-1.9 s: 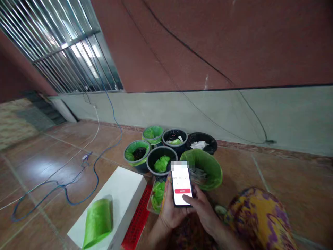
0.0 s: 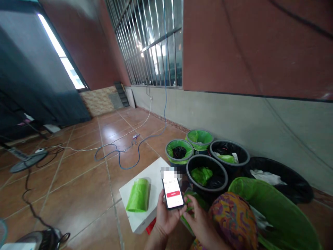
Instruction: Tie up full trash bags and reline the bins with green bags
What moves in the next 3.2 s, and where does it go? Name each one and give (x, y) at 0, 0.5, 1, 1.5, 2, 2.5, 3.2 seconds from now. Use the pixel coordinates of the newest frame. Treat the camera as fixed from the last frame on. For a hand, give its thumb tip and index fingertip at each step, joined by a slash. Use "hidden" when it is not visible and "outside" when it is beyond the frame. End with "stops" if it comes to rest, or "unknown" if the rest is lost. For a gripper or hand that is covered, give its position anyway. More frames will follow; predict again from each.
right hand: (185, 210)/(185, 197) (180, 209)/(178, 192) (181, 207)/(179, 191) (180, 205)/(178, 191) (180, 203)/(178, 191) (181, 205)/(180, 192) (181, 204)/(179, 194)

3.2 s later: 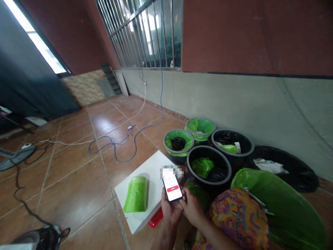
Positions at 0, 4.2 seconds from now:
green drawstring trash bag with paper waste: (281, 207) (272, 209)
left hand: (167, 188)/(175, 186) (247, 176)/(244, 174)

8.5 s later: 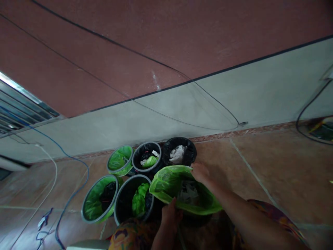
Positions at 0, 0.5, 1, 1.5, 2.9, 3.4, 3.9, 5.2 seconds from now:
green drawstring trash bag with paper waste: (185, 190) (186, 191) (184, 196) (184, 191) (187, 202) (186, 198) (185, 201) (187, 201)
left hand: (175, 197)/(177, 204) (171, 204)/(174, 209) (166, 202)/(169, 209) (161, 198)/(165, 206) (179, 183)/(179, 177) (173, 176)/(174, 180) (176, 177)/(178, 181) (183, 181)/(186, 187)
right hand: (192, 170)/(192, 171) (189, 170)/(187, 170) (188, 166)/(187, 168) (192, 164)/(190, 166) (175, 173)/(178, 180) (201, 184)/(201, 181) (186, 182)/(190, 187) (189, 186)/(188, 186)

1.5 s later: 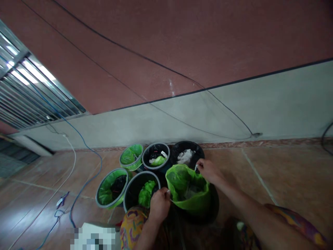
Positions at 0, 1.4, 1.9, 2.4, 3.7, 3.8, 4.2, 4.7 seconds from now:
green drawstring trash bag with paper waste: (189, 190) (192, 198) (191, 197) (190, 199) (192, 201) stops
left hand: (168, 193)/(171, 200) (186, 181)/(187, 176) (180, 175)/(181, 179) (183, 176)/(185, 180) (190, 181)/(192, 187) (189, 181)/(192, 184) (191, 188)/(194, 186) (191, 189)/(194, 186)
right hand: (199, 166)/(197, 168) (183, 171)/(185, 178) (207, 186)/(207, 183) (192, 181)/(196, 186) (195, 187)/(193, 187) (195, 187)/(194, 190) (194, 177)/(188, 177) (193, 188)/(189, 188)

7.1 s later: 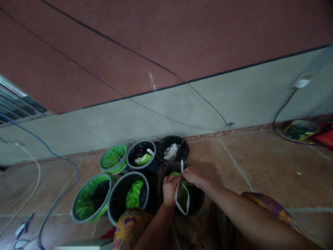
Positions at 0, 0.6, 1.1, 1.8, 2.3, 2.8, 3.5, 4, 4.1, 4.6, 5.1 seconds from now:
left hand: (180, 181)/(184, 181) (174, 179)/(174, 183) (174, 171)/(174, 181) (180, 177)/(182, 178) (178, 179)/(177, 178) (174, 178)/(177, 173) (179, 178)/(180, 179) (179, 178)/(179, 180) (176, 179)/(177, 182) (172, 179)/(173, 182) (180, 196)/(177, 179)
right hand: (182, 175)/(183, 180) (182, 170)/(183, 175) (182, 173)/(182, 177) (183, 180)/(174, 177) (184, 181)/(183, 183) (182, 174)/(177, 176) (185, 173)/(182, 174) (182, 176)/(182, 181) (186, 175)/(185, 178) (188, 184)/(183, 171) unknown

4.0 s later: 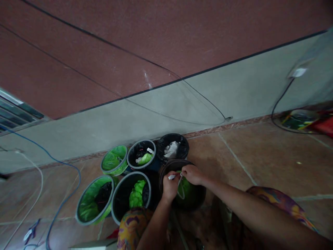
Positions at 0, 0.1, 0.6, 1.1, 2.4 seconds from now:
green drawstring trash bag with paper waste: (186, 189) (186, 189) (183, 188) (184, 188) (220, 150)
left hand: (179, 176)/(180, 177) (177, 176)/(178, 179) (173, 176)/(174, 179) (182, 193)/(178, 176) (174, 152)/(174, 147)
right hand: (183, 173)/(183, 178) (187, 172)/(186, 175) (190, 181)/(184, 168) unknown

